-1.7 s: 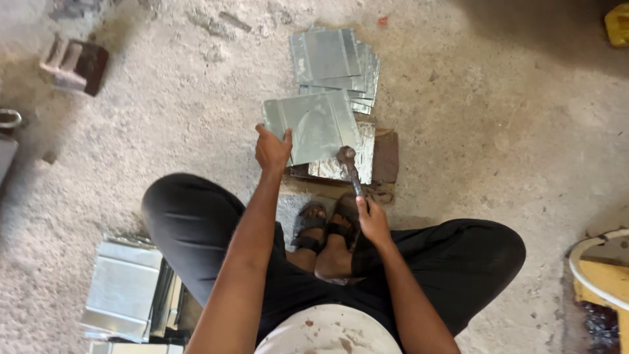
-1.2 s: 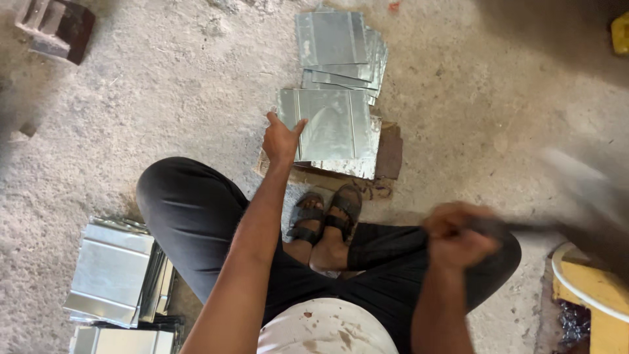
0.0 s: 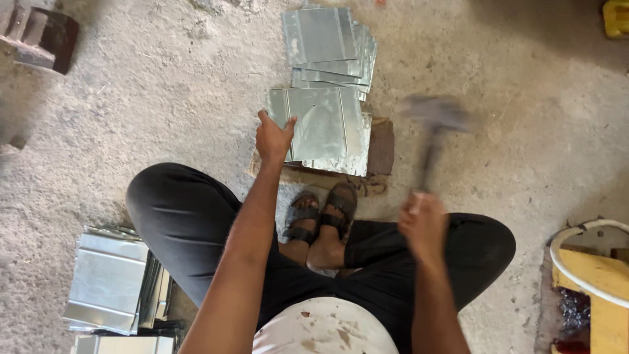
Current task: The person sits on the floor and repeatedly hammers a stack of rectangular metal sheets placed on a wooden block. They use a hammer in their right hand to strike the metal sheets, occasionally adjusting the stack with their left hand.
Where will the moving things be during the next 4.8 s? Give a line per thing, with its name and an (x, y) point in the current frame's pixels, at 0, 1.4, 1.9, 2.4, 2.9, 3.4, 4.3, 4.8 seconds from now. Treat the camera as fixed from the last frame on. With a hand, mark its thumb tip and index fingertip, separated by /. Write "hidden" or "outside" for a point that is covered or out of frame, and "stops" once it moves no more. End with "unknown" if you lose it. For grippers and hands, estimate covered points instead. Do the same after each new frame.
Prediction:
ball-peen hammer: (429, 157) (545, 233) (502, 147) (386, 149) (371, 162) (441, 193) (430, 141) (368, 155)
ribbed rectangular metal sheet: (314, 124) (318, 124) (317, 124) (314, 127) (316, 128) (317, 128) (315, 132) (315, 137)
right hand: (423, 196)/(415, 209) (487, 233)/(464, 208) (459, 191)/(437, 191) (401, 185)/(388, 198) (377, 185)/(374, 196) (405, 196)/(400, 203) (430, 184)/(414, 195) (379, 183)/(374, 198)

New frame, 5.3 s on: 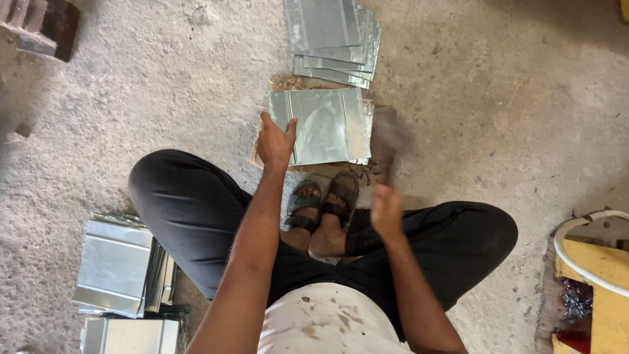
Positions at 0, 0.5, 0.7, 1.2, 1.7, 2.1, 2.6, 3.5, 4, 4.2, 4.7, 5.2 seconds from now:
ball-peen hammer: (387, 159) (545, 258) (361, 158) (437, 180) (553, 244) (396, 140) (365, 149) (534, 165) (415, 128) (537, 209) (449, 132) (382, 149)
ribbed rectangular metal sheet: (318, 126) (318, 133) (317, 132) (317, 135) (319, 140) (318, 143) (316, 141) (319, 146) (318, 148) stops
left hand: (295, 122)/(265, 117) (293, 129)/(264, 123) (293, 128)/(260, 121) (295, 131)/(265, 125) (296, 135)/(267, 131) (294, 139)/(263, 130) (292, 137)/(261, 129) (297, 141)/(268, 135) (296, 144)/(266, 137) (296, 145)/(268, 141) (297, 144)/(266, 137) (298, 145)/(265, 134)
right hand: (389, 188)/(385, 195) (476, 226)/(459, 202) (372, 180)/(371, 189) (401, 186)/(395, 182) (484, 230)/(465, 203) (397, 177)/(389, 186) (367, 177)/(365, 186) (461, 196)/(442, 183) (419, 168)/(404, 180) (480, 209)/(458, 187) (432, 175)/(413, 178) (383, 177)/(378, 192)

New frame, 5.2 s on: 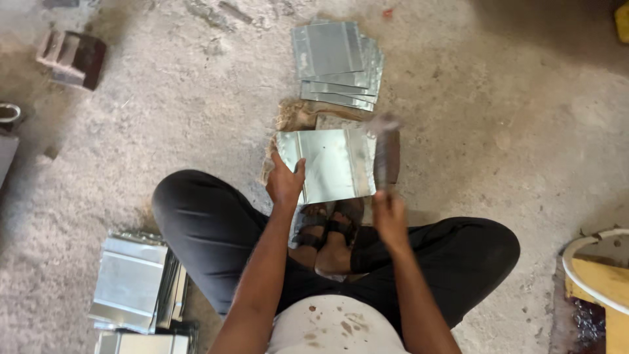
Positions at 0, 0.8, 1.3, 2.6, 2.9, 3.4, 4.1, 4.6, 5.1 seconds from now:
ball-peen hammer: (383, 162) (472, 125) (373, 144) (395, 133) (415, 156) (384, 158) (374, 161) (362, 160) (386, 166)
ribbed rectangular metal sheet: (326, 165) (323, 165) (324, 164) (326, 162) (326, 158) (326, 155) (323, 148) (321, 145) (311, 131)
left hand: (303, 160)/(271, 151) (301, 161)/(269, 151) (303, 160)/(275, 152) (304, 157)/(277, 149) (304, 154)/(277, 148) (304, 150)/(275, 142) (301, 143)/(272, 135) (297, 138)/(269, 130) (281, 133)/(261, 134)
right hand: (384, 190)/(381, 204) (454, 175)/(432, 177) (383, 172)/(377, 183) (397, 166)/(389, 179) (395, 178)/(387, 189) (379, 183)/(373, 190) (377, 192)/(373, 196) (373, 186)/(370, 196) (391, 198)/(385, 209)

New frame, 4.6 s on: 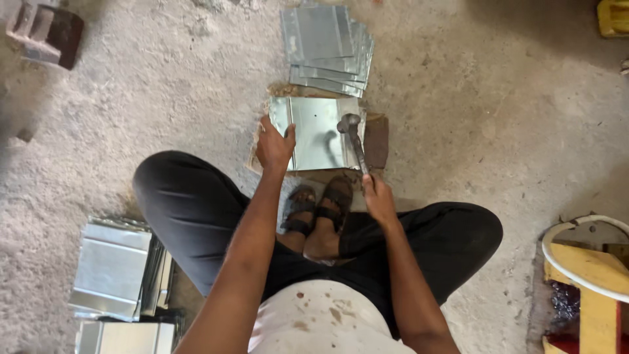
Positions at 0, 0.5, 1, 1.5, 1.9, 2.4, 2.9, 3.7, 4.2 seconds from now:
ball-peen hammer: (358, 149) (382, 156) (398, 167) (397, 169) (400, 162) (375, 161) (358, 171) (476, 262) (555, 265)
ribbed rectangular metal sheet: (316, 134) (307, 120) (334, 122) (318, 112) (343, 125) (316, 126) (323, 116) stops
left hand: (293, 126)/(265, 117) (277, 121)/(257, 121) (305, 130)/(283, 126) (298, 110)/(280, 109) (301, 126)/(274, 112) (291, 122)/(270, 111) (298, 116)/(280, 107) (301, 118)/(283, 108) (301, 120)/(282, 110)
right hand: (367, 176)/(364, 185) (385, 188)/(379, 200) (390, 185)/(385, 197) (385, 181)/(385, 192) (388, 180)/(383, 192) (378, 189)/(369, 196) (362, 197)/(357, 211) (431, 237)/(416, 223) (506, 259)/(468, 235)

